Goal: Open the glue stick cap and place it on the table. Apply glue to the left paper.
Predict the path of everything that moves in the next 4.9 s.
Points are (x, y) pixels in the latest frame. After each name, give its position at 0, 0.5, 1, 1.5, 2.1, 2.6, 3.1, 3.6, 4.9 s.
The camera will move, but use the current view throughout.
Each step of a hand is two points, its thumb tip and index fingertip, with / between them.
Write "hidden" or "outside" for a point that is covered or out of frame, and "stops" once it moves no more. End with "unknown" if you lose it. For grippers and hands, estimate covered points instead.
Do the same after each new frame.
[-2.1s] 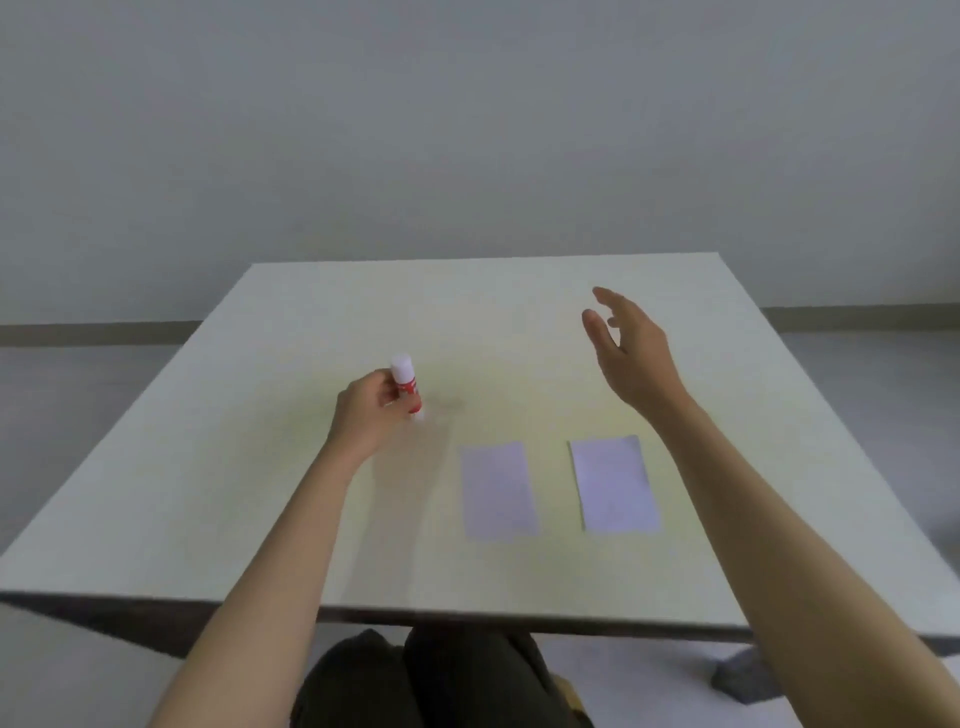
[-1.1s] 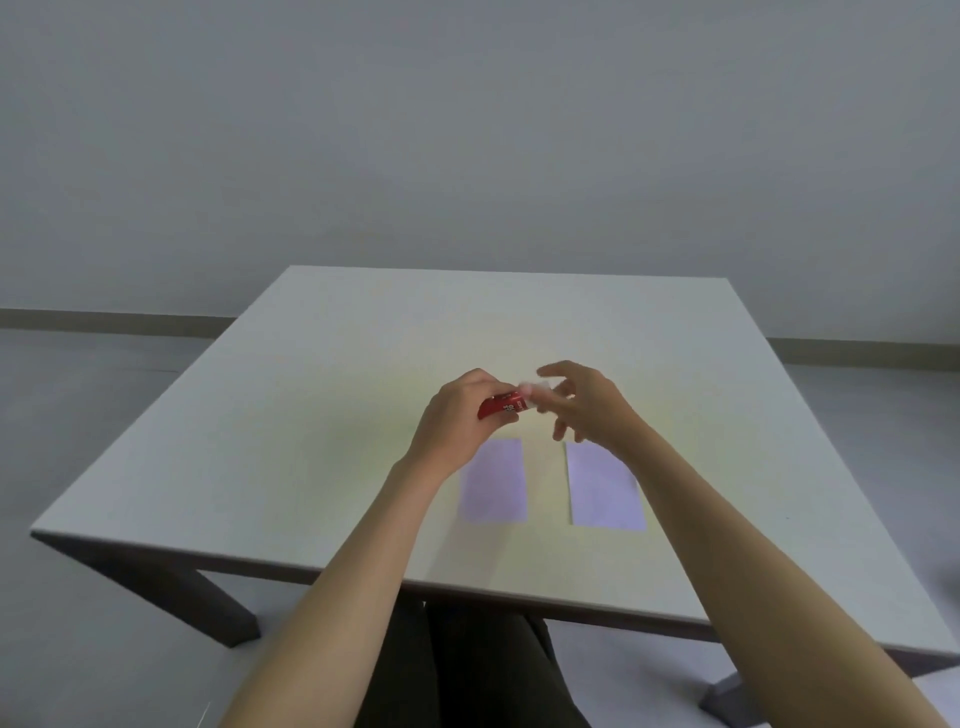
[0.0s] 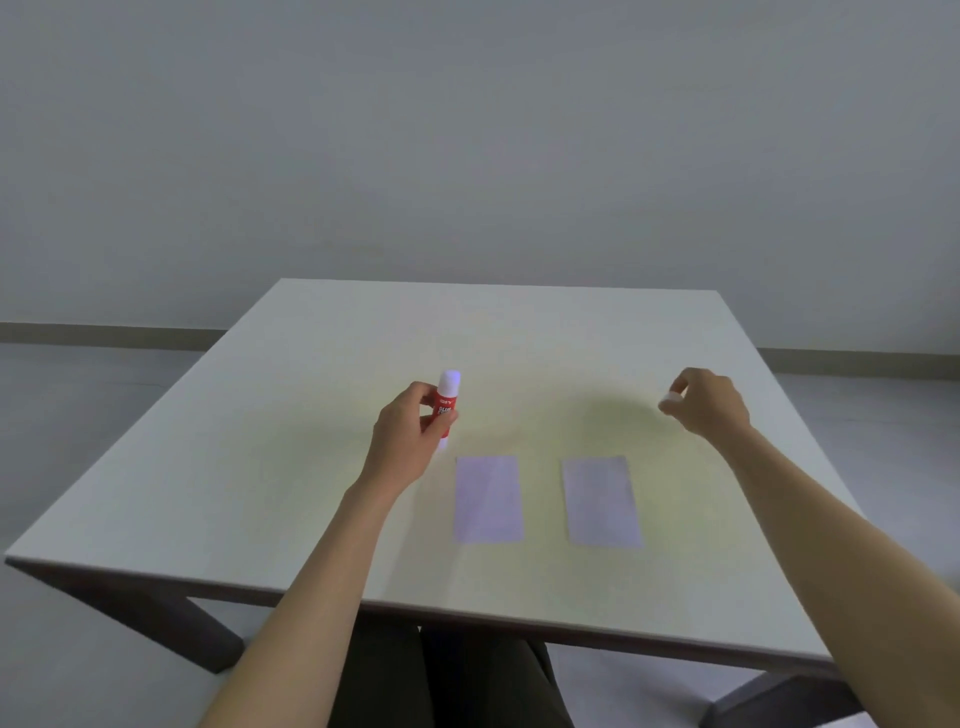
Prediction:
red and white glue stick: (446, 408) (447, 399) (477, 402) (472, 408) (483, 398) (481, 395) (543, 406) (502, 431) (550, 413)
left hand: (451, 411)/(441, 408) (454, 396)/(444, 389) (464, 382)/(476, 389) (460, 376)/(481, 384) (470, 367)/(482, 372) (469, 361)/(482, 372) (467, 522)/(468, 443) stops
right hand: (672, 405)/(674, 400) (616, 406)/(646, 355) (476, 410)/(489, 397) (478, 406)/(473, 438) (481, 405)/(480, 419) (484, 410)/(485, 432) (544, 400)/(541, 411) (496, 427)/(505, 439) (547, 403)/(551, 419)

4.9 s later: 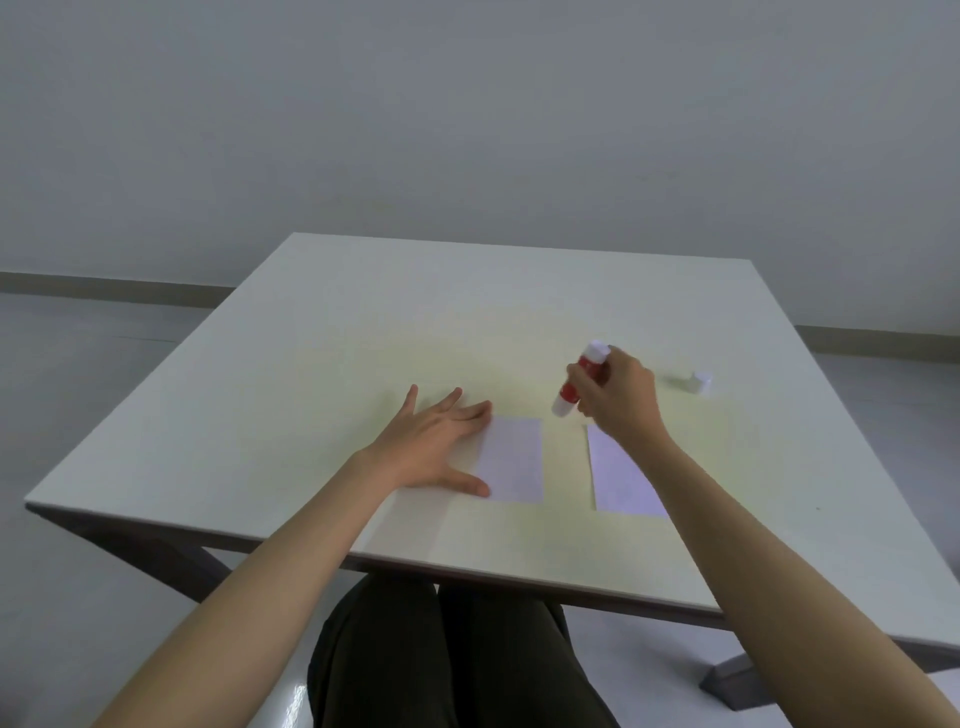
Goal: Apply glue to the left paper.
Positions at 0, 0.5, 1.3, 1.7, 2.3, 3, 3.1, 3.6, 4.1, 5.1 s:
red and white glue stick: (581, 378) (507, 396) (498, 431) (497, 440) (523, 407) (537, 416) (548, 414) (542, 418) (539, 440) (541, 404)
left hand: (491, 492)/(490, 405) (492, 491)/(494, 405) (493, 488)/(500, 412) (494, 486)/(499, 412) (491, 488)/(488, 404) (491, 491)/(489, 404) (492, 492)/(490, 406) (491, 491)/(489, 403) (492, 490)/(489, 403) (492, 486)/(517, 436)
right hand: (577, 368)/(581, 384) (502, 394)/(508, 401) (488, 426)/(505, 434) (488, 440)/(501, 447) (517, 402)/(530, 414) (528, 414)/(538, 423) (540, 411)/(549, 423) (535, 417)/(545, 429) (531, 434)/(542, 448) (534, 398)/(547, 408)

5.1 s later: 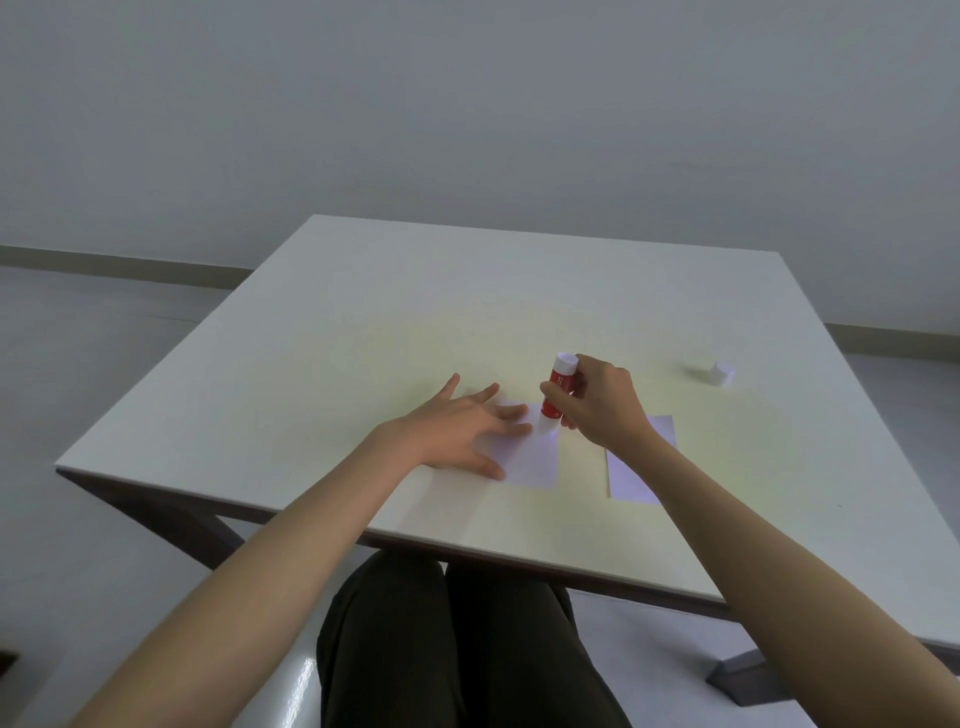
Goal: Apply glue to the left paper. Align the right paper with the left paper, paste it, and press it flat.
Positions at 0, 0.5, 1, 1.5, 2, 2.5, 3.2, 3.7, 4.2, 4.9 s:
red and white glue stick: (558, 390) (581, 365) (522, 412) (604, 394) (564, 399) (489, 335) (460, 334) stops
pale purple paper sheet: (641, 461) (641, 461) (641, 461) (641, 461) (641, 461) (641, 461) (654, 458) (623, 376) (527, 396) (527, 433)
left hand: (507, 470)/(533, 422) (507, 469)/(524, 407) (509, 474)/(525, 404) (506, 469)/(515, 395) (526, 415)/(521, 370) (490, 325)/(490, 353) (464, 323)/(461, 343) (470, 310)/(434, 275) (498, 394)/(499, 397) (492, 431)/(493, 435)
right hand: (551, 384)/(564, 394) (578, 360)/(581, 375) (513, 406)/(525, 419) (608, 385)/(618, 378) (569, 396)/(563, 397) (660, 405)/(687, 388) (687, 422)/(680, 421) (662, 347)/(656, 348) (564, 384)/(563, 395) (569, 424)/(563, 430)

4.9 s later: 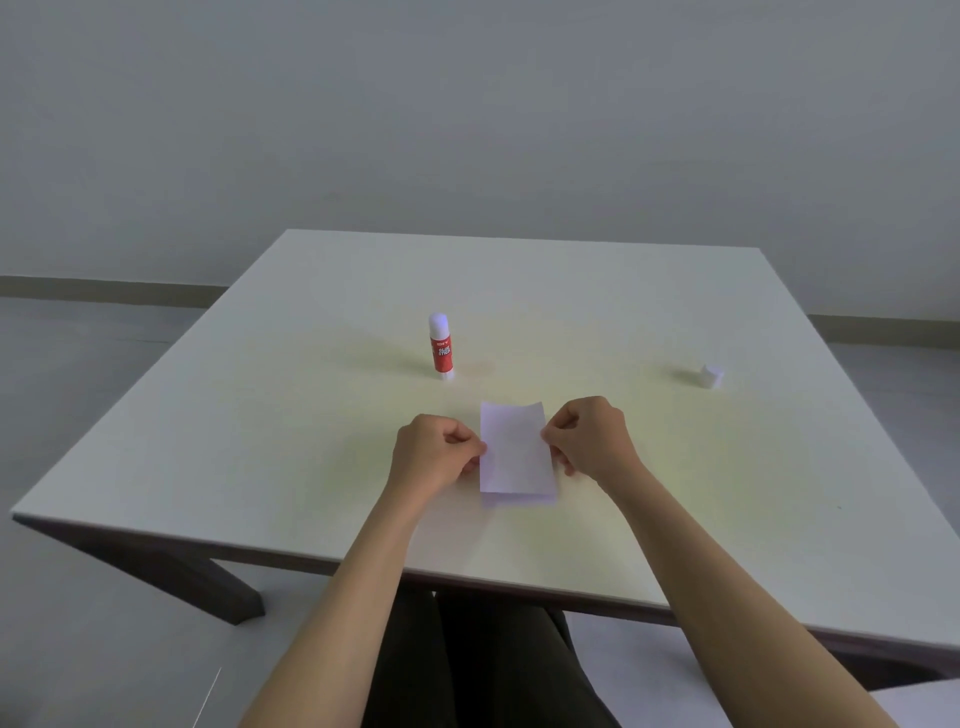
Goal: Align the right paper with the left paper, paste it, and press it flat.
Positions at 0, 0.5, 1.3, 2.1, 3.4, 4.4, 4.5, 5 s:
left hand: (479, 448)/(481, 453) (481, 454)/(479, 459) (497, 478)/(500, 428) (502, 491)/(503, 433) (502, 492)/(498, 419) stops
right hand: (560, 436)/(553, 443) (565, 437)/(553, 444) (564, 445)/(558, 442) (566, 555)/(544, 539) (559, 513)/(534, 516) (514, 473)/(491, 458) (506, 466)/(489, 443) (573, 542)/(530, 508)

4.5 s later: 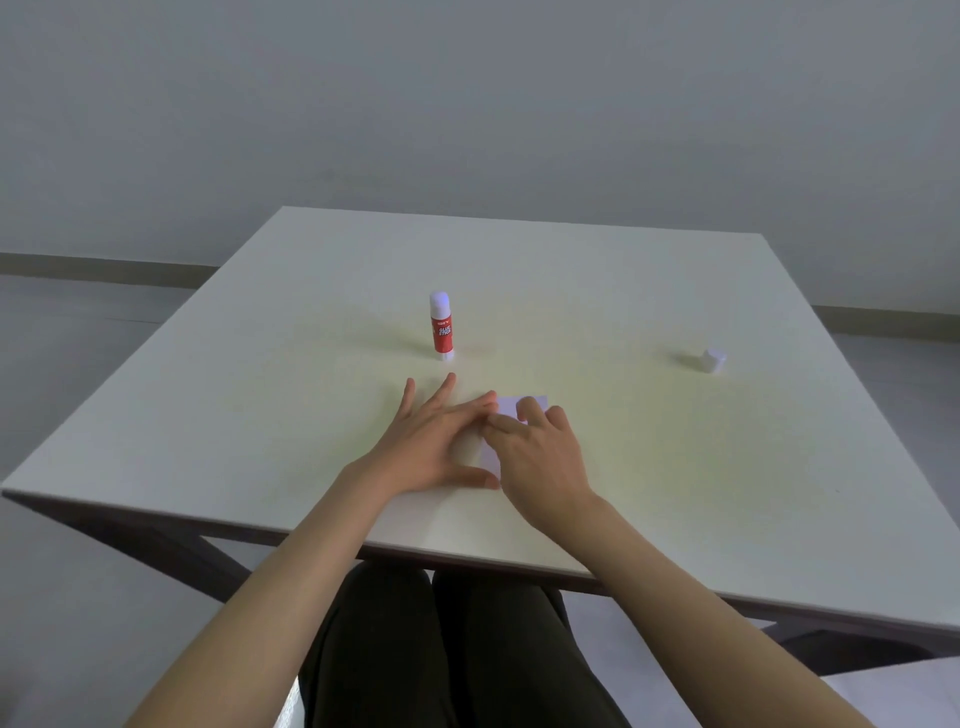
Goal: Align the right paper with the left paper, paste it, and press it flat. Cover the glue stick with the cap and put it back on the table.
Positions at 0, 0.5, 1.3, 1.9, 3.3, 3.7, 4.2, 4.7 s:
red and white glue stick: (442, 327) (442, 327) (442, 327) (442, 327) (442, 327) (442, 327) (479, 308) (512, 322)
white glue stick cap: (713, 360) (713, 360) (713, 360) (713, 360) (713, 360) (675, 343) (621, 318) (578, 307)
left hand: (503, 478)/(500, 397) (503, 479)/(498, 397) (501, 479)/(498, 398) (502, 480)/(499, 398) (487, 415)/(481, 365) (460, 335)/(440, 343) (487, 317)/(484, 279) (516, 334)/(522, 284)
right hand: (506, 448)/(489, 424) (572, 524)/(530, 489) (597, 504)/(560, 489) (587, 539)/(556, 526) (595, 412)/(575, 369) (706, 368)/(709, 339) (612, 332)/(620, 314) (566, 314)/(578, 301)

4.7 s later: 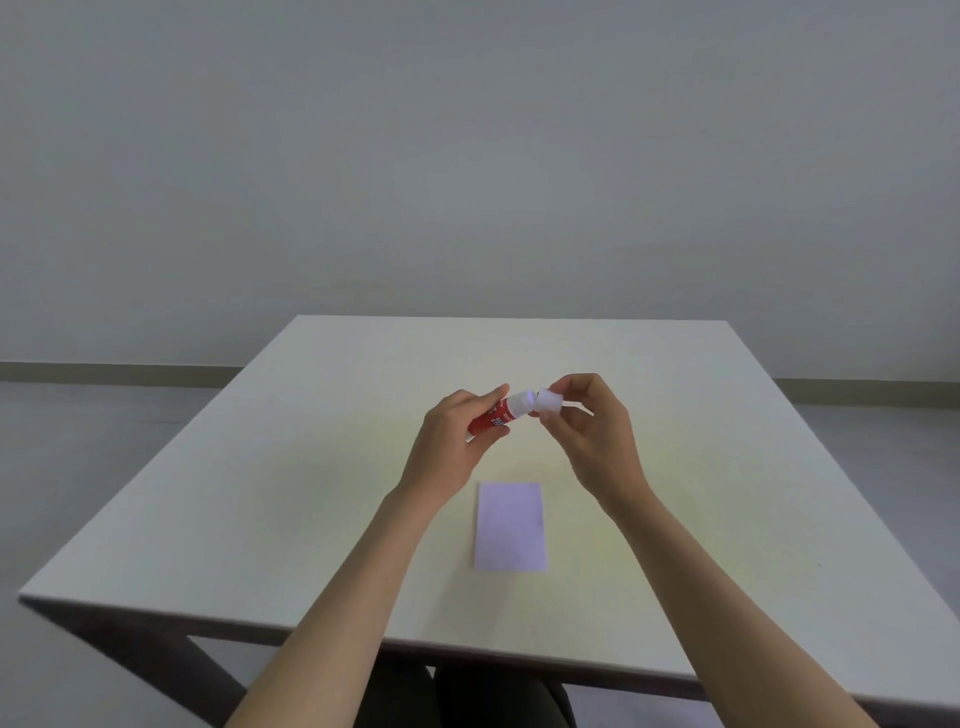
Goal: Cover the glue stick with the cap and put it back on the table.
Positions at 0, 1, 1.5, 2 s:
red and white glue stick: (497, 414) (500, 445) (500, 443) (438, 408)
white glue stick cap: (549, 401) (540, 444) (536, 440) (433, 383)
left hand: (501, 425)/(503, 380) (510, 452)/(521, 413) (512, 453)/(521, 417) (444, 414)/(443, 423)
right hand: (541, 406)/(552, 394) (525, 436)/(535, 421) (534, 418)/(542, 448) (577, 437)/(581, 417)

